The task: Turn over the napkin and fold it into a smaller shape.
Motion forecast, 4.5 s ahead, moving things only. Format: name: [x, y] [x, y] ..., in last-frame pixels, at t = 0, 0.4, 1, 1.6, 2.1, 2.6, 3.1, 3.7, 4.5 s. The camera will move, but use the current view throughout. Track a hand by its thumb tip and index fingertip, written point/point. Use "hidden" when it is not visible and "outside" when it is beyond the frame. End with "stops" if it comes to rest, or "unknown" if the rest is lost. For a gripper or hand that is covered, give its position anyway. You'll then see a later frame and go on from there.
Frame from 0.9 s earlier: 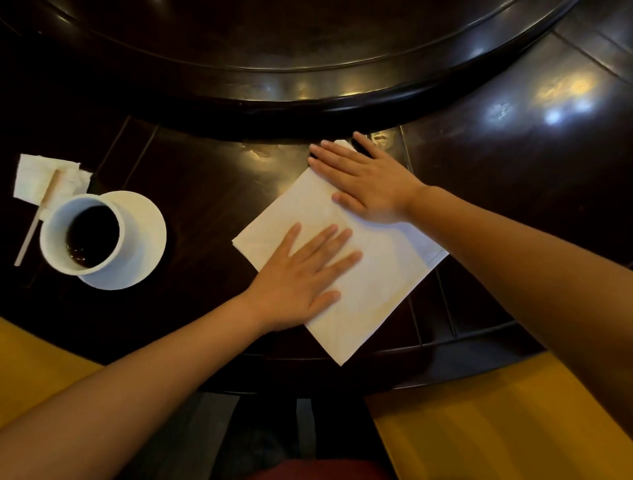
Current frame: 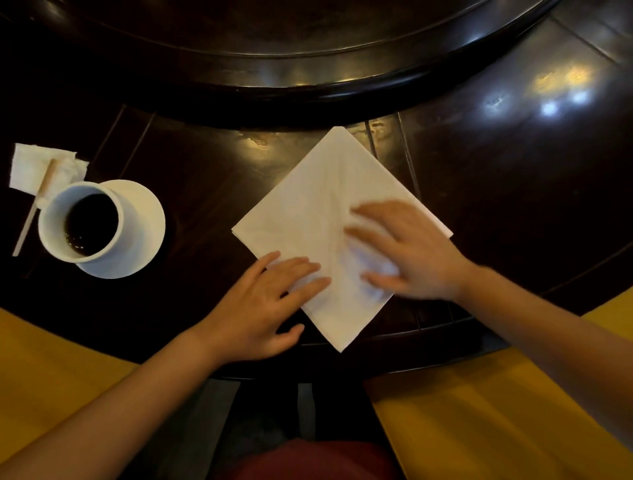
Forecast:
white cloth napkin: [339, 236] [341, 232] [341, 233] [342, 250] [336, 231] [334, 235] [334, 237] [337, 237] [330, 237]
left hand: [303, 322]/[324, 274] [312, 308]/[321, 266] [284, 275]/[298, 262] [283, 288]/[290, 277] [275, 231]/[276, 227] [280, 230]/[274, 212] [344, 217]/[340, 176] [346, 216]/[342, 171] [276, 274]/[274, 230]
right hand: [359, 276]/[349, 232] [366, 304]/[360, 288] [381, 287]/[377, 279] [389, 293]/[384, 282] [387, 226]/[386, 218] [379, 224]/[382, 218] [359, 238]/[363, 201] [407, 233]/[434, 192] [325, 242]/[322, 201]

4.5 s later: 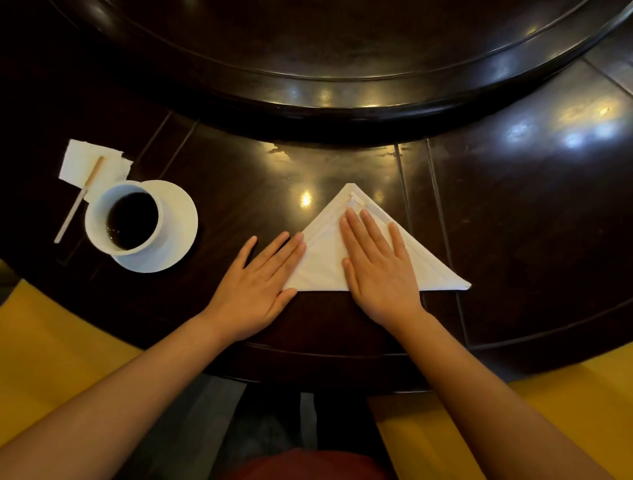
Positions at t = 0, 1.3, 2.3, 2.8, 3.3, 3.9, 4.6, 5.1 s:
white cloth napkin: [351, 252] [363, 245] [346, 244] [329, 254] [335, 255] [338, 259] [331, 252] [282, 249]
left hand: [296, 283]/[298, 241] [376, 229]/[355, 190] [359, 175]/[348, 184] [340, 197]/[349, 183] [364, 230]/[371, 192] [320, 279]/[329, 239] [347, 309]/[336, 266] [310, 301]/[291, 261]
right hand: [346, 257]/[347, 216] [442, 243]/[448, 241] [301, 277]/[305, 278] [324, 271]/[331, 237] [339, 267]/[356, 228] [353, 279]/[366, 239] [336, 241]/[326, 206] [284, 236]/[271, 201]

